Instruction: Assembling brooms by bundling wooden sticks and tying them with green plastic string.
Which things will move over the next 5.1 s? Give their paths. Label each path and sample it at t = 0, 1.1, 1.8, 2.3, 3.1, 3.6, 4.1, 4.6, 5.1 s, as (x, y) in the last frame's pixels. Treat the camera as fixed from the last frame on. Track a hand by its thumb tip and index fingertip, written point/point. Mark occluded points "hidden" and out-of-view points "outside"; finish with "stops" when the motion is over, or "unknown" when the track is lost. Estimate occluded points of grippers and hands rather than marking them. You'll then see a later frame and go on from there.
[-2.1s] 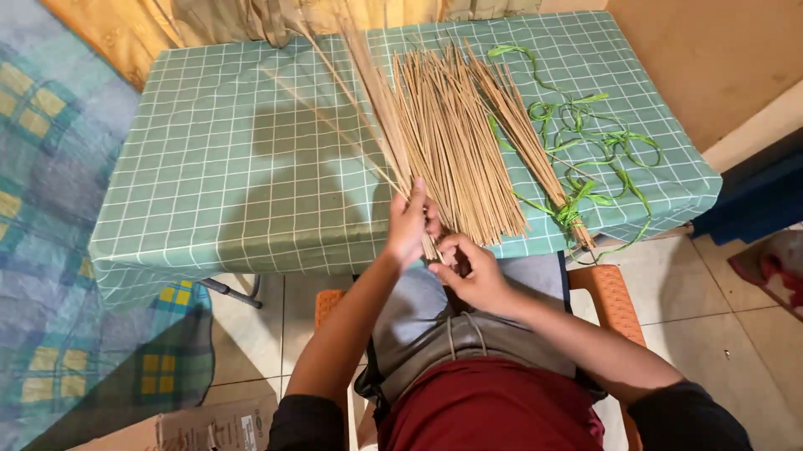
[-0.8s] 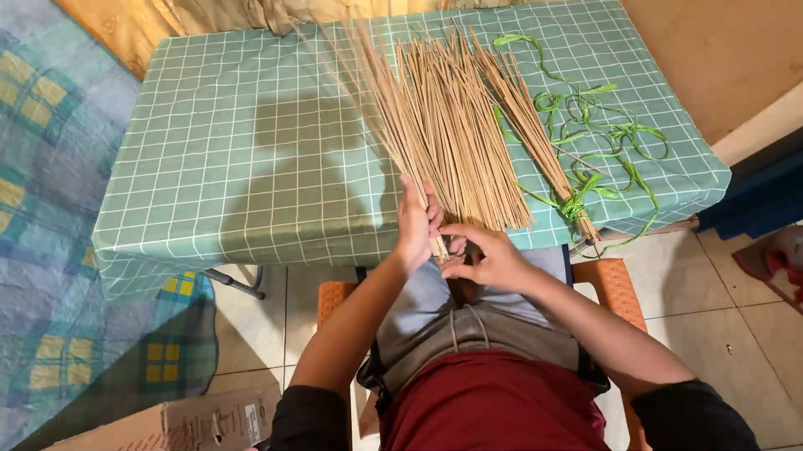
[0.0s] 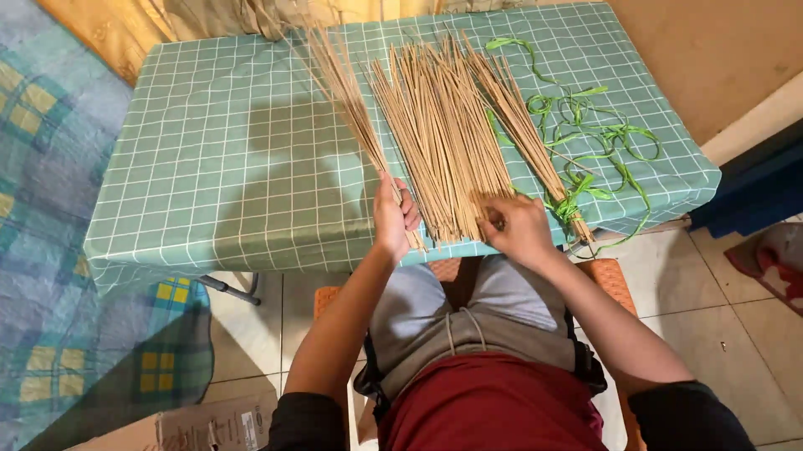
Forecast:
bundle of wooden sticks: (364, 135) (369, 113) (386, 181) (420, 139) (407, 96) (424, 87) (396, 86) (415, 93) (409, 89)
single wooden stick: hidden (387, 157) (383, 229) (393, 181) (465, 99) hidden hidden hidden hidden
left hand: (378, 173)/(403, 186) (383, 174)/(407, 189) (393, 251)/(414, 268) (423, 215)/(430, 216) (435, 169)/(438, 184) (434, 139)/(436, 152) (394, 137)/(419, 153) (413, 136)/(430, 154) (407, 135)/(427, 155)
right hand: (481, 223)/(483, 208) (502, 200)/(500, 195) (515, 285)/(510, 273) (501, 251)/(503, 230) (477, 213)/(469, 202) (491, 190)/(491, 189) (504, 186)/(507, 180) (531, 168)/(533, 169) (504, 183)/(497, 184)

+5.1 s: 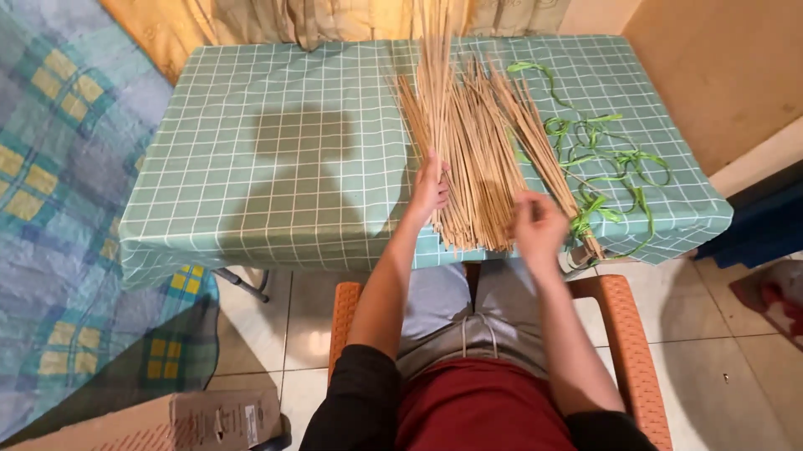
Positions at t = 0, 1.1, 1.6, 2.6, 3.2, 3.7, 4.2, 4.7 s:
bundle of wooden sticks: (434, 106) (417, 110) (419, 108) (418, 110) (418, 107) (416, 107) (416, 109) (418, 115)
left hand: (429, 149)/(446, 169) (411, 152)/(435, 164) (425, 148)/(439, 161) (435, 154)/(436, 167) (421, 149)/(434, 166) (420, 151)/(436, 167) (425, 151)/(437, 165) (443, 165)/(439, 169)
right hand: (519, 200)/(513, 201) (478, 220)/(478, 192) (504, 194)/(516, 172) (480, 208)/(495, 216) (511, 194)/(512, 194) (503, 202)/(504, 196) (487, 193)/(487, 179) (433, 219)/(436, 204)

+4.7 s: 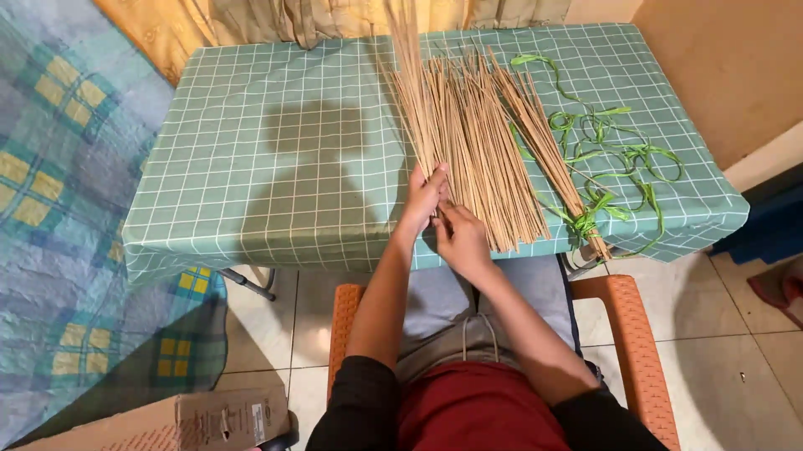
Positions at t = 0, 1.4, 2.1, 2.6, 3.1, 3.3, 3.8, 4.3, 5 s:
left hand: (444, 167)/(441, 170) (442, 157)/(435, 165) (453, 160)/(421, 161) (434, 160)/(433, 162) (428, 155)/(435, 171) (421, 154)/(431, 169) (432, 154)/(433, 170) (430, 155)/(430, 171) (435, 152)/(435, 166)
right hand: (434, 222)/(438, 206) (527, 195)/(531, 168) (451, 217)/(448, 193) (444, 226)/(450, 199) (437, 248)/(437, 218) (437, 252)/(432, 218) (433, 225)/(442, 215) (489, 214)/(496, 188) (474, 200)/(473, 180)

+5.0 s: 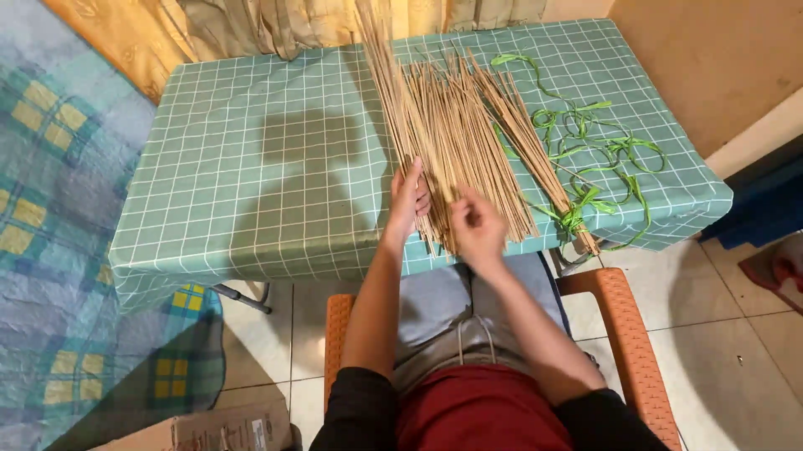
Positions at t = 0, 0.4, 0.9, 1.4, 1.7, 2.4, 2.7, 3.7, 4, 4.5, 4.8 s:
bundle of wooden sticks: (397, 118) (393, 119) (381, 125) (391, 124) (394, 121) (396, 119) (394, 117) (380, 123) (384, 124) (396, 122) (399, 121)
left hand: (417, 156)/(419, 171) (425, 170)/(420, 170) (419, 168)/(415, 170) (424, 169)/(420, 171) (424, 168)/(419, 172) (421, 168)/(416, 172) (397, 158)/(418, 171) (404, 160)/(408, 171) (407, 159)/(409, 166) (420, 163)/(405, 168) (421, 166)/(417, 172)
right hand: (459, 203)/(457, 183) (428, 224)/(424, 202) (439, 258)/(427, 220) (428, 227)/(423, 194) (449, 179)/(455, 182) (486, 219)/(475, 196) (497, 190)/(492, 161) (437, 248)/(418, 207) (434, 254)/(414, 211) (434, 204)/(436, 198) (465, 218)/(465, 199)

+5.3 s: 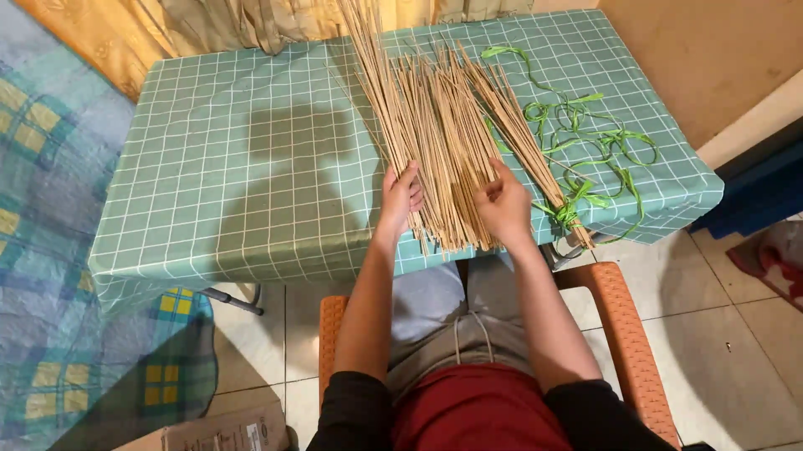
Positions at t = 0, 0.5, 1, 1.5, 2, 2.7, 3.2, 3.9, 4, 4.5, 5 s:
single wooden stick: (474, 123) (400, 126) hidden hidden hidden hidden hidden hidden hidden hidden hidden
left hand: (413, 162)/(407, 169) (412, 153)/(413, 165) (417, 169)/(410, 164) (421, 169)/(406, 161) (420, 173)/(410, 168) (408, 155)/(405, 172) (406, 156)/(409, 171) (425, 178)/(416, 170) (425, 181)/(417, 172) (414, 159)/(397, 165) (419, 164)/(413, 165)
right hand: (481, 193)/(493, 164) (431, 203)/(429, 176) (416, 231)/(412, 193) (430, 253)/(414, 212) (437, 209)/(444, 187) (468, 209)/(473, 181) (471, 191)/(475, 164) (420, 214)/(431, 175) (419, 213)/(430, 175) (426, 237)/(433, 204) (420, 234)/(436, 216)

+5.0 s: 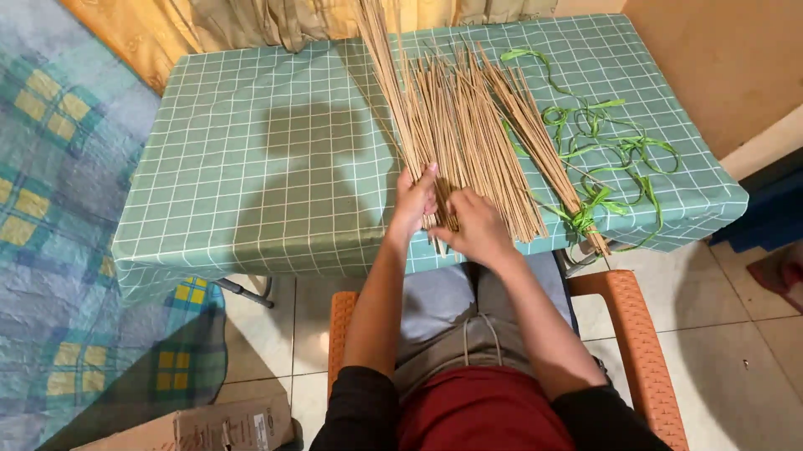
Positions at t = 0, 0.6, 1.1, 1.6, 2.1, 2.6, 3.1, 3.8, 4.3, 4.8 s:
left hand: (435, 164)/(429, 166) (431, 161)/(418, 167) (427, 156)/(423, 168) (423, 155)/(420, 172) (425, 159)/(419, 165) (423, 158)/(423, 166) (424, 162)/(417, 163) (423, 159)/(411, 164) (406, 156)/(424, 167) (406, 156)/(424, 167)
right hand: (433, 235)/(451, 218) (431, 237)/(452, 216) (429, 234)/(449, 211) (433, 252)/(443, 212) (440, 245)/(445, 205) (433, 236)/(444, 206) (438, 230)/(450, 203) (438, 233)/(448, 212) (477, 216)/(480, 201) (506, 192)/(507, 171)

